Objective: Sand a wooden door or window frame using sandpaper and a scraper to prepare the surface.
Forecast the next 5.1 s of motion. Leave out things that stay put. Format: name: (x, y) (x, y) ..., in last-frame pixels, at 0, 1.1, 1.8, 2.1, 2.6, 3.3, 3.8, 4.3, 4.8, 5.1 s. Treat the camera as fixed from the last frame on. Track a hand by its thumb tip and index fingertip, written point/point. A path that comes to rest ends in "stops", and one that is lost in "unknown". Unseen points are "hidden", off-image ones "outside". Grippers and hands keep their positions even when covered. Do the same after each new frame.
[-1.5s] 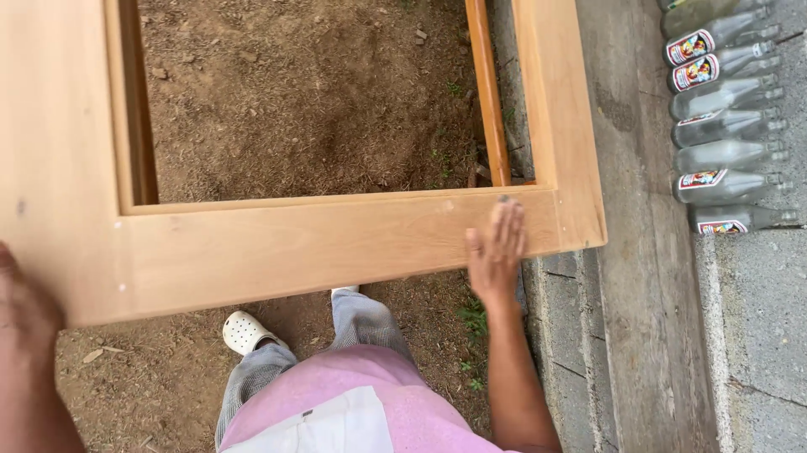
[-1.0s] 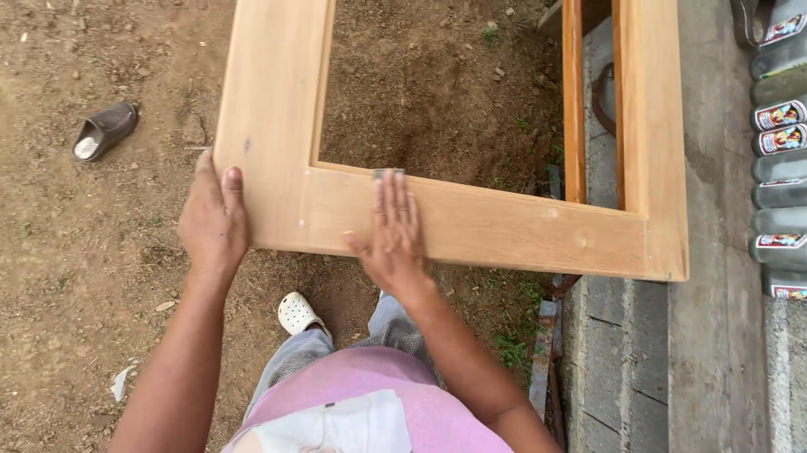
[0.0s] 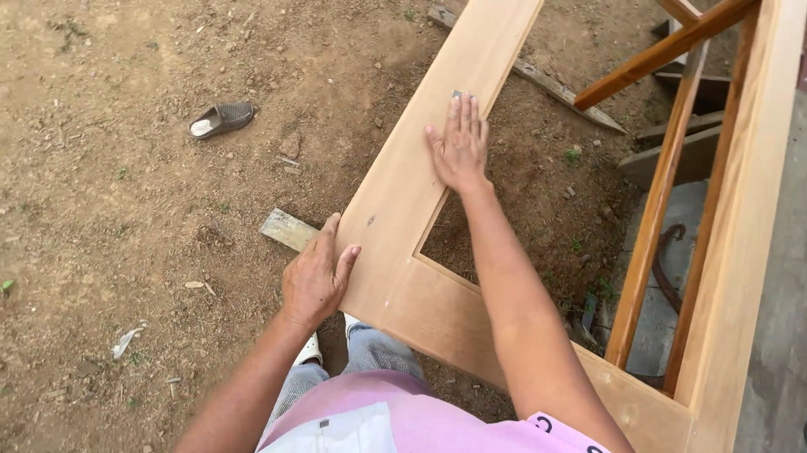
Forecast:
folded gray sandpaper: (460, 97) (397, 121) (442, 80) (404, 156) (495, 40) (388, 163) (468, 272) (462, 271) (457, 270) (523, 311)
left hand: (355, 247)/(330, 214) (249, 253)/(308, 231) (246, 279)/(299, 258) (276, 260)/(302, 233) (319, 239)/(309, 222) (325, 238)/(317, 222) (334, 241)/(324, 224) (337, 248)/(330, 229) (330, 246)/(320, 223) (333, 247)/(320, 223)
right hand: (427, 125)/(458, 95) (378, 178)/(391, 124) (418, 125)/(432, 81) (407, 206)/(409, 150) (469, 67)/(488, 39) (363, 230)/(382, 174) (437, 325)/(464, 279) (566, 330)/(569, 327) (462, 252)/(451, 262) (518, 296)/(504, 294)

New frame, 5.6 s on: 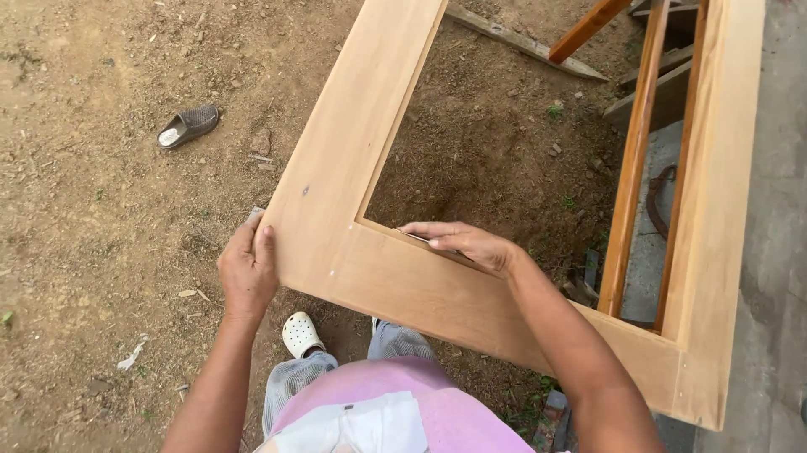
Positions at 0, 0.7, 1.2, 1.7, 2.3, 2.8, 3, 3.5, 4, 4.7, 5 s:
folded gray sandpaper: (419, 238) (388, 222) (392, 225) (374, 226) (380, 222) (473, 257) (418, 237) (485, 265) (446, 249) (476, 252) (475, 259)
left hand: (268, 226)/(262, 212) (248, 215)/(250, 228) (246, 217)/(245, 229) (245, 218)/(252, 235) (249, 216)/(256, 234) (248, 217)/(257, 233) (248, 217)/(254, 231) (247, 219)/(257, 233) (254, 219)/(242, 220) (473, 256)/(468, 234) (470, 262)/(459, 250)
right hand: (428, 247)/(404, 233) (406, 243)/(378, 220) (407, 237)/(379, 221) (387, 237)/(366, 222) (391, 231)/(368, 216) (482, 265)/(457, 252) (428, 254)/(405, 233) (496, 275)/(475, 262) (460, 256)/(438, 243) (491, 256)/(489, 245) (729, 340)/(744, 330)

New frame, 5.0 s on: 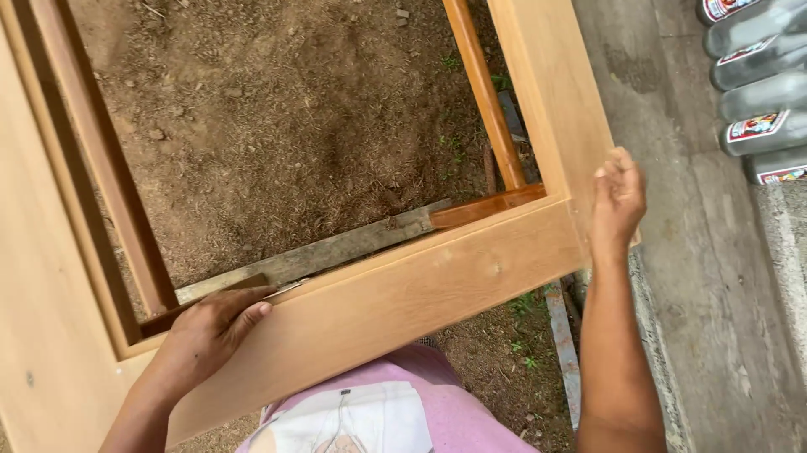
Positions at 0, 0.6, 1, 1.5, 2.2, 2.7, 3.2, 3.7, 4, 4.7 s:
folded gray sandpaper: (285, 288) (539, 199) (525, 202) (553, 193) (472, 223) (526, 202) (503, 207) (504, 216) (519, 207) (280, 290)
left hand: (271, 307)/(268, 287) (526, 200)/(525, 199) (520, 208)/(517, 205) (542, 196)/(541, 196) (475, 227)/(470, 225) (517, 205)/(510, 205) (492, 214)/(491, 209) (494, 222)/(499, 214) (500, 219)/(507, 209) (275, 296)/(259, 303)
right hand: (595, 173)/(604, 153) (594, 92)/(589, 99) (591, 91)/(587, 107) (592, 90)/(586, 111) (590, 91)/(587, 110) (592, 88)/(586, 105) (591, 87)/(587, 103) (590, 88)/(587, 105) (587, 88)/(585, 105) (525, 149)/(540, 127)

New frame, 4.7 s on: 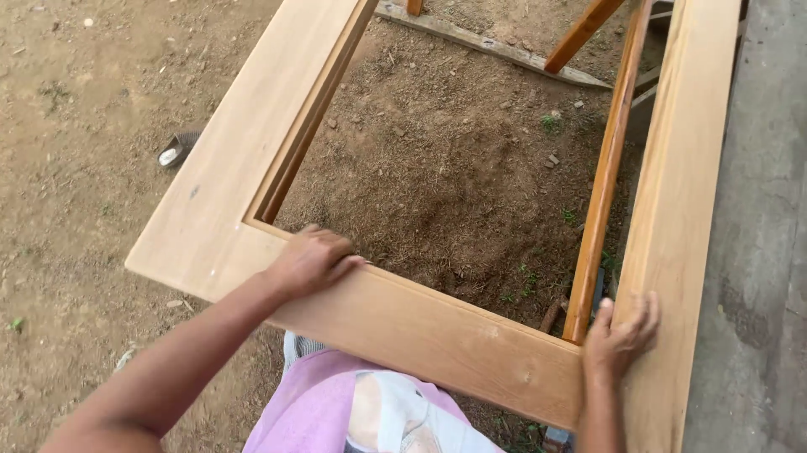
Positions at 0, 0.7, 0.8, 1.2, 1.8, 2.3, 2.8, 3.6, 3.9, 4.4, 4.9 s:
folded gray sandpaper: (362, 262) (308, 240) (329, 255) (303, 240) (310, 245) (332, 176) (268, 142) (104, 430) (96, 382) outside (51, 119)
left hand: (358, 263)/(341, 261) (302, 241)/(286, 241) (319, 251)/(307, 247) (284, 238)/(285, 235) (284, 236)/(287, 237) (312, 177)/(313, 171) (244, 143)/(251, 142) (95, 426)/(94, 422) (86, 384)/(89, 381) outside (23, 118)/(38, 103)
right hand: (609, 301)/(632, 293) (435, 291)/(453, 286) (435, 289)/(453, 285) (436, 288)/(447, 286) (442, 291)/(450, 288) (442, 288)/(449, 287) (443, 289)/(449, 289) (458, 287)/(463, 290) (454, 290)/(473, 285) (387, 284)/(434, 310) (361, 283)/(404, 305)

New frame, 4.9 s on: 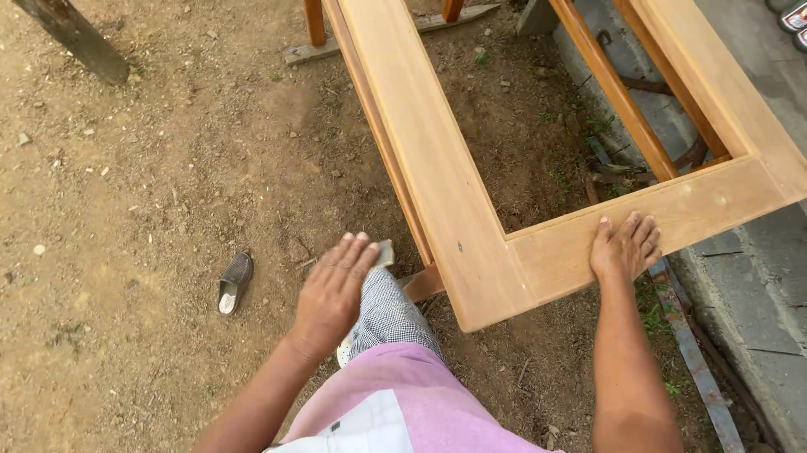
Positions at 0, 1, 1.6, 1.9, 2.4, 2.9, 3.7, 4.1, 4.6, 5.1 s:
folded gray sandpaper: (380, 254) (405, 17) (415, 18) (427, 22) outside (421, 38) (475, 187) (481, 198) (488, 212) (441, 107)
left hand: (348, 273)/(370, 248) (412, 61)/(404, 22) (408, 52)/(410, 14) (409, 51)/(421, 14) outside (419, 33)/(426, 48) (472, 178)/(466, 185) (493, 216)/(486, 220) (485, 204)/(482, 213) (440, 98)/(437, 110)
right hand: (605, 220)/(639, 213) (600, 212)/(632, 202) (587, 221)/(620, 226) (561, 248)/(596, 266) (554, 255)/(570, 269) (551, 243)/(574, 273) (564, 235)/(588, 260) (564, 237)/(587, 267) (561, 240)/(588, 266) (557, 244)/(583, 272)

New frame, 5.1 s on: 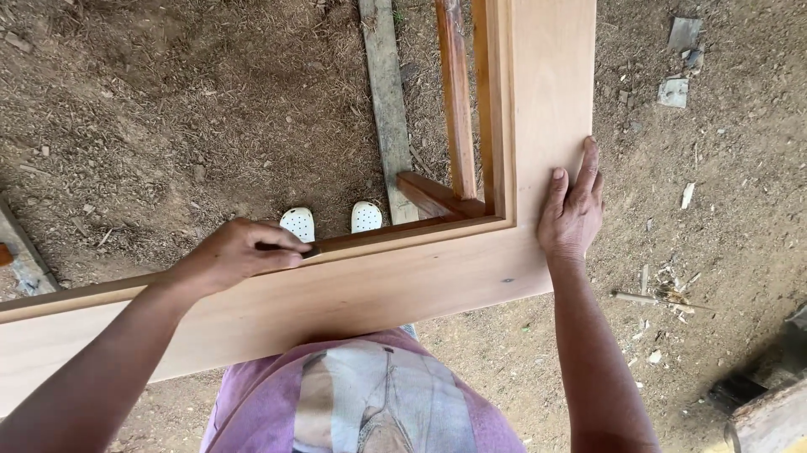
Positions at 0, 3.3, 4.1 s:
folded gray sandpaper: (306, 253) outside (465, 225)
left hand: (300, 262)/(305, 254) outside (475, 265)/(456, 230)

